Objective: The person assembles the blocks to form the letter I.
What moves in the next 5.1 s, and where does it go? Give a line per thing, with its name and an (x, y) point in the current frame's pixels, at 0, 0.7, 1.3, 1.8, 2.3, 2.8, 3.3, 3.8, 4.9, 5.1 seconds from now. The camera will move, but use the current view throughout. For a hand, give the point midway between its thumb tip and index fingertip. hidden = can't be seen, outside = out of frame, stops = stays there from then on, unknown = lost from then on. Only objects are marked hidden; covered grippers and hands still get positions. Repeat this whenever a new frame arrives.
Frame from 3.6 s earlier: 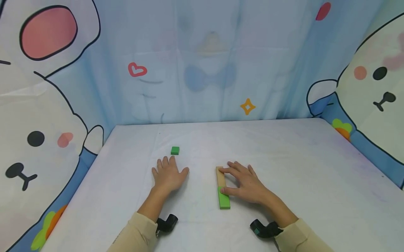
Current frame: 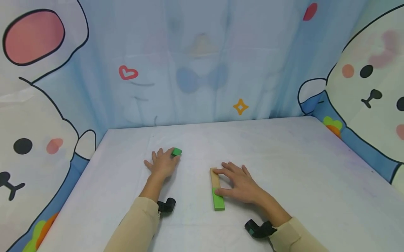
small green square block: (177, 152) (183, 153) (194, 155) (200, 157) (207, 157) (213, 158) stops
left hand: (188, 151) (195, 152) (206, 154) (211, 155) (218, 156) (224, 157) stops

